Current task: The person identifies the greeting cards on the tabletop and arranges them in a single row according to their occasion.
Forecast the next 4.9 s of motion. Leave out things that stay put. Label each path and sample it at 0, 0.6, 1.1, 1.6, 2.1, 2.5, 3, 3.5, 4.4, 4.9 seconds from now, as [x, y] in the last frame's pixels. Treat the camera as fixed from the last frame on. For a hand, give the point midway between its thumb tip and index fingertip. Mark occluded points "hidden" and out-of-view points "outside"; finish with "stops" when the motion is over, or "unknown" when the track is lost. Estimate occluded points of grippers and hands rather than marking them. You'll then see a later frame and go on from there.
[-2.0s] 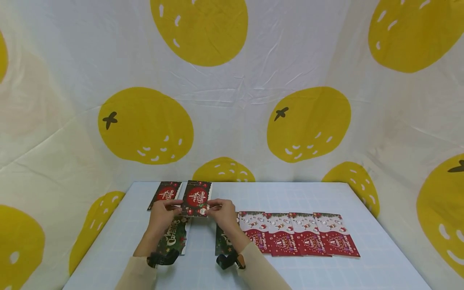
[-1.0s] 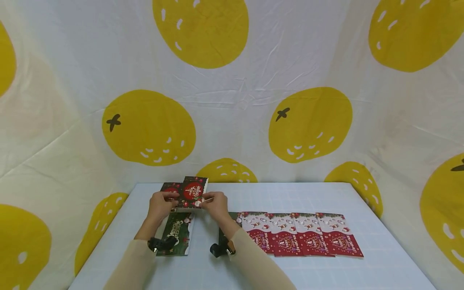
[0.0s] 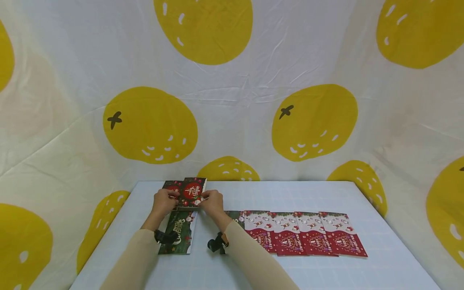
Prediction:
right hand: [198, 202] [198, 203] [198, 203] [198, 204] [199, 205] [199, 206] [199, 208] [197, 209] stops

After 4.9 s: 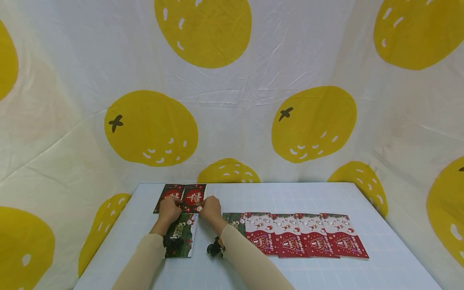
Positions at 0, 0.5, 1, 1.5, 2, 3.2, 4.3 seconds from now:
left hand: [177, 208] [177, 208] [179, 207] [174, 209] [166, 219] stops
right hand: [198, 213] [198, 213] [198, 211] [192, 214] [189, 220] [187, 223] [187, 223]

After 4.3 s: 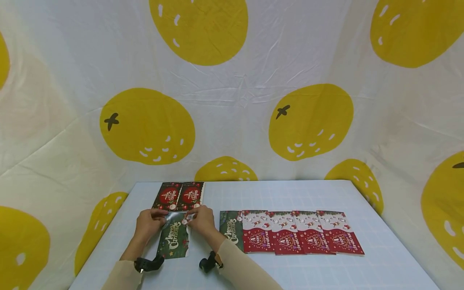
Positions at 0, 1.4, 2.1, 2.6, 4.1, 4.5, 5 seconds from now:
green Merry Christmas card: [175, 234] [175, 233] [177, 228] [185, 218] [190, 210] [193, 211] [197, 211]
left hand: [163, 220] [164, 220] [165, 217] [169, 220] [176, 215] [178, 216] [182, 214]
right hand: [184, 222] [183, 219] [186, 214] [195, 205] [200, 214] [202, 216] [206, 216]

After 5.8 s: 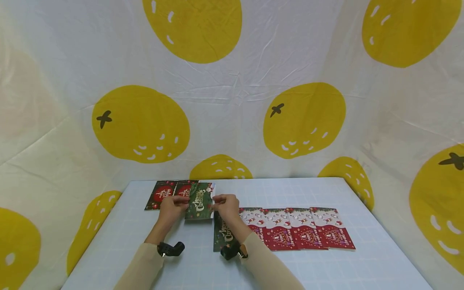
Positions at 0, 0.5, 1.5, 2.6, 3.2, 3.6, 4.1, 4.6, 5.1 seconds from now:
green Merry Christmas card: [200, 201] [203, 198] [206, 193] stops
left hand: [186, 205] [189, 201] [194, 197] stops

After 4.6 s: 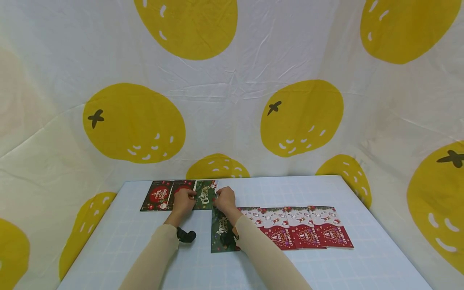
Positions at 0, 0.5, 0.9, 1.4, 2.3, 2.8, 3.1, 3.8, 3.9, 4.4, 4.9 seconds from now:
left hand: [193, 200] [193, 200] [193, 200] [199, 198] [210, 209] [211, 213] [212, 216] [214, 217] [214, 217] [211, 216] [208, 215]
right hand: [213, 199] [213, 200] [213, 199] [214, 197] [225, 205] [230, 212] stops

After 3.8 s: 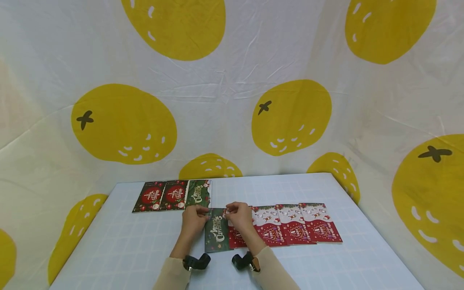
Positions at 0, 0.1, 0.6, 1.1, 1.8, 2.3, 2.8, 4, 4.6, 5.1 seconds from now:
green Merry Christmas card: [217, 230] [217, 230] [215, 230] [212, 229] [213, 226] [213, 225] [215, 224] [225, 213] [228, 210] [219, 204]
right hand: [224, 213] [224, 214] [225, 213] [225, 213] [223, 212] [222, 211] [224, 210] [237, 201] [240, 199] [232, 203]

